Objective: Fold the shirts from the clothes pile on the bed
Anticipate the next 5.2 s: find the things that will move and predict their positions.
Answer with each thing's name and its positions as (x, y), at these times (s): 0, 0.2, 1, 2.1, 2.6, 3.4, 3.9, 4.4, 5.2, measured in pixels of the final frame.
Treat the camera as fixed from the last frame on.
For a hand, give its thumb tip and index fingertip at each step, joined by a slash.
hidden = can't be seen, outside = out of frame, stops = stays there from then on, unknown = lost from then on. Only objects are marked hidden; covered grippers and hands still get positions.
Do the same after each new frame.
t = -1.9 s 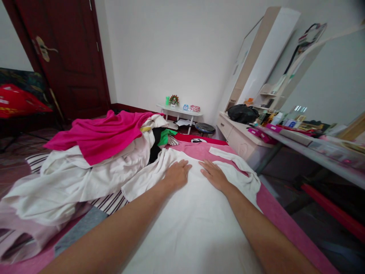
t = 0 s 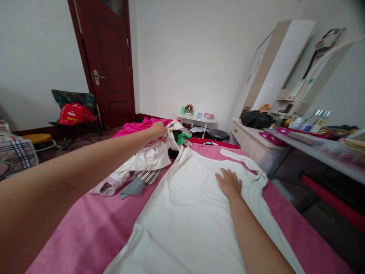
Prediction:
white long-sleeved shirt: (197, 213) (197, 214) (198, 211) (202, 211) (200, 217) (201, 203) (209, 199) (206, 189) (202, 191)
left hand: (167, 130)/(167, 133) (178, 113)/(179, 113) (174, 174)/(177, 163) (179, 170)/(174, 171) (161, 208)/(157, 201) (181, 168)/(181, 159) (190, 154)/(193, 153) unknown

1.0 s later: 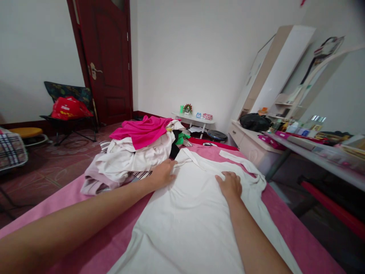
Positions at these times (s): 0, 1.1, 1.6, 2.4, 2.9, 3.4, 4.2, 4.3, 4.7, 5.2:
white long-sleeved shirt: (197, 213) (202, 214) (200, 220) (201, 206) (208, 201) (204, 190) (203, 194) (203, 195) (203, 193) (207, 200)
left hand: (174, 175)/(177, 164) (180, 171)/(174, 172) (161, 211)/(157, 204) (182, 169)/(181, 160) (190, 155)/(193, 153) unknown

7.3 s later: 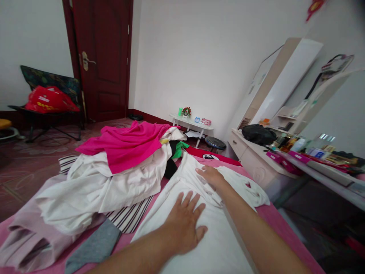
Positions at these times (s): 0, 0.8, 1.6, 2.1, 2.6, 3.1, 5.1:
white long-sleeved shirt: (212, 209) (210, 229) (203, 233) (229, 241) (219, 229) (216, 221) (225, 234)
left hand: (210, 228)/(207, 206) outside/(206, 263) unknown
right hand: (197, 174)/(203, 171) (202, 195)/(209, 180) (202, 193)/(204, 189) (231, 171)/(231, 168) (220, 177)/(215, 171) (217, 172)/(218, 175) (244, 212)/(244, 199)

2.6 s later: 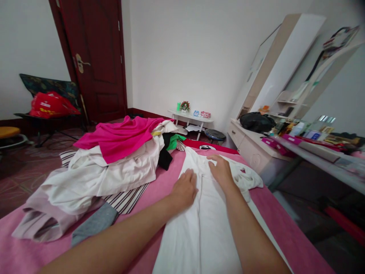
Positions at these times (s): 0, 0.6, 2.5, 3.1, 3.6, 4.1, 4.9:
white long-sleeved shirt: (208, 207) (209, 203) (216, 212) (219, 215) (217, 214) (217, 214) (214, 211)
right hand: (211, 163)/(207, 158) (211, 160)/(212, 163) (234, 192)/(235, 182) (254, 187)/(257, 189) (256, 180)/(263, 183) (253, 185)/(255, 187) outside/(164, 263)

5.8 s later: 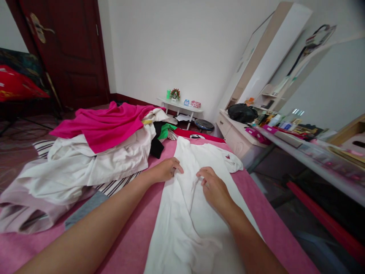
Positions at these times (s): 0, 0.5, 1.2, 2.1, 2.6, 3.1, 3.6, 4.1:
white long-sleeved shirt: (200, 202) (203, 205) (202, 203) (203, 204) (199, 199) (198, 198) (207, 199) (206, 201)
left hand: (173, 173)/(185, 174) (177, 200)/(193, 186) (186, 171)/(182, 173) (201, 185)/(207, 181) (186, 191)/(195, 188) (192, 168)/(191, 164) (182, 179)/(187, 169) (187, 182)/(191, 173)
right hand: (206, 186)/(196, 176) (208, 181)/(204, 174) (206, 169)/(199, 173) (226, 170)/(223, 169) (200, 225)/(206, 213) (207, 194)/(208, 197) outside/(164, 258) outside

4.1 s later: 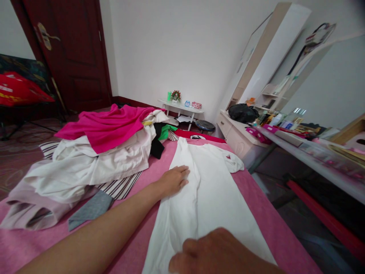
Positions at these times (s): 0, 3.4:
white long-sleeved shirt: (205, 199) (194, 200)
left hand: (187, 181)/(191, 172) (196, 118)/(195, 117)
right hand: outside/(175, 273) (231, 222)/(220, 206)

